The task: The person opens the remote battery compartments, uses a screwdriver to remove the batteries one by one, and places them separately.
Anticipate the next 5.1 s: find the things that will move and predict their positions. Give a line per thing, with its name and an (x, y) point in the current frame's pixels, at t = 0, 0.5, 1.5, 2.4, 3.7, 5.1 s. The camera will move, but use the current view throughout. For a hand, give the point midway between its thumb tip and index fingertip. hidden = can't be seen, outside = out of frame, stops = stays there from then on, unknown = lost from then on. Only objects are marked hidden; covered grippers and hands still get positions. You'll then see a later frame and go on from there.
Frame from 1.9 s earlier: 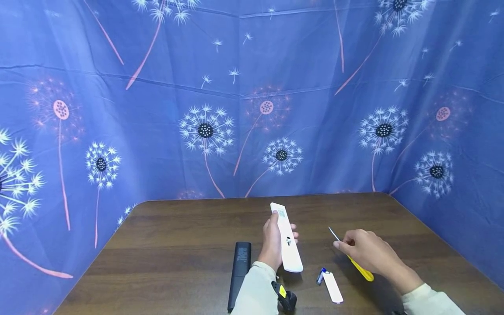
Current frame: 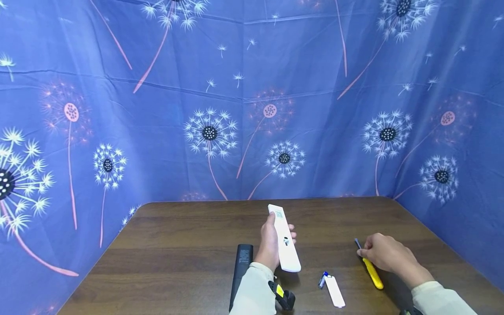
yellow-handled screwdriver: (368, 263) (370, 263) (357, 264) hidden hidden hidden
white remote control: (284, 239) (284, 239) (292, 244) (293, 246) (303, 263) (307, 276)
left hand: (281, 216) (281, 216) (290, 221) (292, 225) (307, 241) (309, 248)
right hand: (370, 255) (368, 255) (353, 250) (329, 254) (324, 242) (329, 238)

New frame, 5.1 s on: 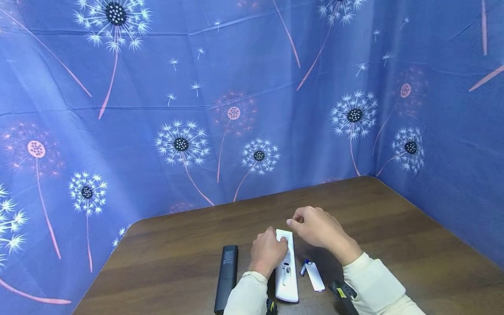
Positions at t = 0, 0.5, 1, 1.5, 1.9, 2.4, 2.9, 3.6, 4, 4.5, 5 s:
left hand: (285, 239) (283, 240) (281, 237) (264, 239) (249, 238) (228, 244) (223, 258) (231, 263) (234, 264) (229, 264) (232, 261)
right hand: (297, 227) (295, 228) (293, 231) (288, 239) (282, 246) (273, 254) (256, 264) (240, 266) (234, 275) (228, 280) (230, 282)

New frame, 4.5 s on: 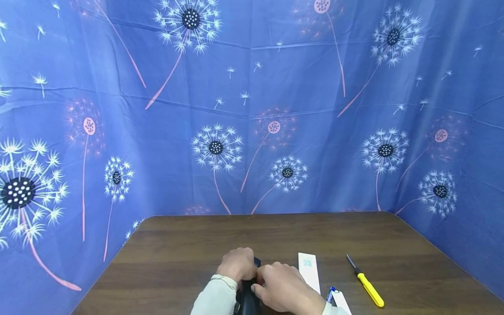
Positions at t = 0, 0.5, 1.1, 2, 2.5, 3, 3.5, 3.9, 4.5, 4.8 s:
black remote control: (250, 293) (252, 292) (254, 286) (261, 269) (265, 257) (264, 250) stops
black battery cover: (249, 307) (251, 306) (254, 303) (263, 279) (267, 267) (268, 261) (262, 268) stops
left hand: (256, 277) (259, 274) (262, 268) (263, 247) (262, 234) (263, 231) (255, 229) stops
right hand: (261, 294) (263, 297) (263, 292) (259, 272) (266, 267) (266, 262) (268, 247) stops

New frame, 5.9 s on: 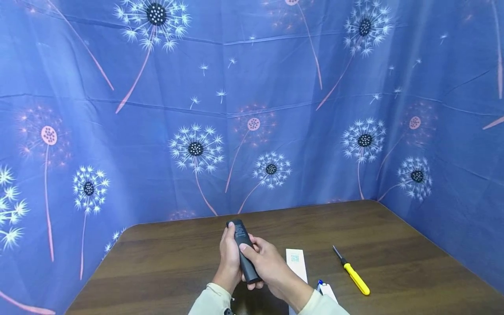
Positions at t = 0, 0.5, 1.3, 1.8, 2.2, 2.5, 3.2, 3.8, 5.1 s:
left hand: (239, 226) (238, 225) (240, 228) (241, 229) (242, 228) (244, 230) (241, 223) (239, 221) (228, 222)
right hand: (245, 244) (247, 243) (248, 247) (246, 249) (248, 250) (248, 250) (252, 247) (248, 245) (251, 263)

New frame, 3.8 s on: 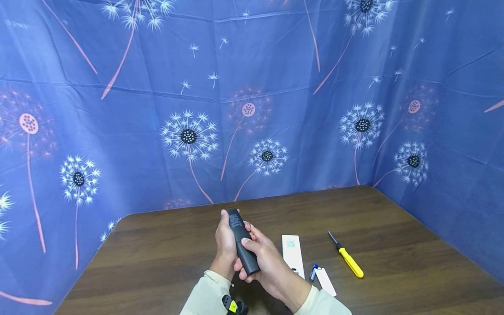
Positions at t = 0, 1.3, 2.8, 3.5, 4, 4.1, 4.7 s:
black remote control: (243, 242) (235, 238) (229, 238) stops
black battery cover: (249, 259) (246, 252) (253, 262) (250, 270) (255, 274) (256, 276) (255, 291)
left hand: (234, 211) (223, 212) (222, 216) stops
right hand: (244, 236) (246, 254) (250, 261) (253, 274) (253, 283) (253, 287) (258, 298)

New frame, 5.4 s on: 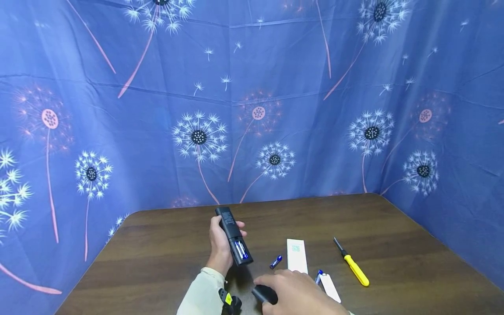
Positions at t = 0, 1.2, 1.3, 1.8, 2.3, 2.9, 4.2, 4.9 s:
black battery cover: (265, 296) (262, 308) (262, 308) (262, 309) (262, 308) (266, 307) stops
right hand: (261, 302) outside outside outside outside (265, 304) (298, 292) (319, 287)

